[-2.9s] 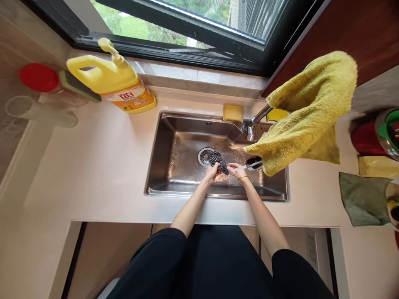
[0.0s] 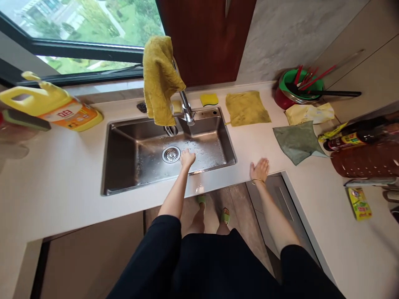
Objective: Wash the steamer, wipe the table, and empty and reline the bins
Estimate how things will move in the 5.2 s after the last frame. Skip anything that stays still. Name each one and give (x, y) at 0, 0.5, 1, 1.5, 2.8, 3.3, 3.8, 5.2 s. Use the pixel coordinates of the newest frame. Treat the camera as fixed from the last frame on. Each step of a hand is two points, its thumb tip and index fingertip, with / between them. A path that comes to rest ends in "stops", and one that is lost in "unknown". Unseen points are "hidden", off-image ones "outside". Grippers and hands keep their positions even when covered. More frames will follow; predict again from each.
left hand: (194, 152)/(188, 148) (186, 168)/(185, 159) (182, 162)/(183, 157) (183, 160)/(185, 156) (189, 141)/(193, 143) (184, 155)/(183, 157) (218, 164)/(213, 159) (342, 182)/(344, 182)
right hand: (251, 163)/(261, 158) (234, 154)/(235, 140) (239, 140)/(239, 134) (210, 137)/(212, 132) unknown

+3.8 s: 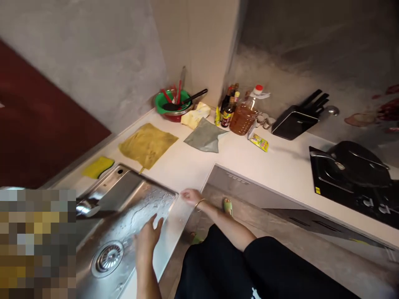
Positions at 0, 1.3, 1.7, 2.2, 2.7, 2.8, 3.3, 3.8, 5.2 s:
left hand: (162, 217)/(157, 215) (245, 141)/(246, 140) (229, 183)/(230, 183) (224, 234)/(224, 233) (209, 216)/(209, 213) (208, 217)/(208, 214) (209, 236)/(206, 234) (210, 225)/(209, 224) (209, 220)/(208, 220)

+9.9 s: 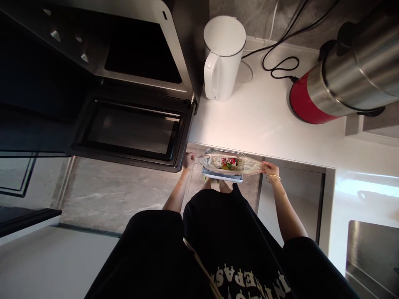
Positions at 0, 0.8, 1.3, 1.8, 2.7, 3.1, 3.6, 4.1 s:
white drawstring trash bag with food scraps: (228, 164) (228, 163) (229, 164) (230, 163) (226, 165) (225, 165) (224, 167) (238, 172)
right hand: (262, 164)/(261, 162) (231, 168)/(234, 159) (239, 158)/(239, 157) (239, 161)/(237, 158) (252, 166)/(250, 166) (249, 169)/(247, 167) (251, 174)/(250, 172) (298, 179)/(298, 172)

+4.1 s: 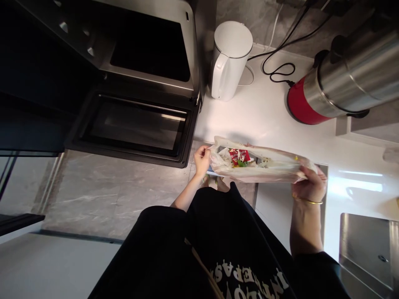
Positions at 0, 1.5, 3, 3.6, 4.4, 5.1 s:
white drawstring trash bag with food scraps: (249, 163) outside outside outside outside outside
left hand: (209, 151)/(211, 152) outside outside unknown
right hand: (304, 169)/(303, 162) outside outside outside outside outside

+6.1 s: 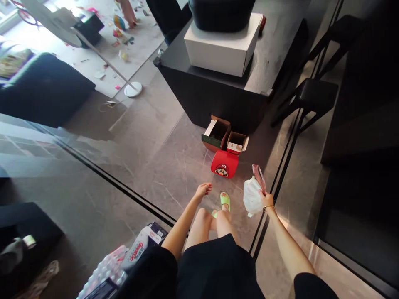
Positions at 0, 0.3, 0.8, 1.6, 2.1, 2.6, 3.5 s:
white drawstring trash bag with food scraps: (253, 196) (244, 188) (239, 177) (238, 181) stops
red Mario bin with hinged lid: (224, 164) (224, 164) (225, 163) (227, 156) stops
left hand: (209, 185)/(211, 185) (205, 175)/(207, 175) (212, 168)/(212, 169) (216, 146)/(217, 138) (214, 161)/(213, 160) stops
right hand: (258, 189)/(259, 196) (251, 184)/(249, 189) (244, 173)/(243, 178) (237, 164)/(239, 163) (235, 164)/(236, 164) (235, 164)/(236, 165) (236, 162)/(239, 163)

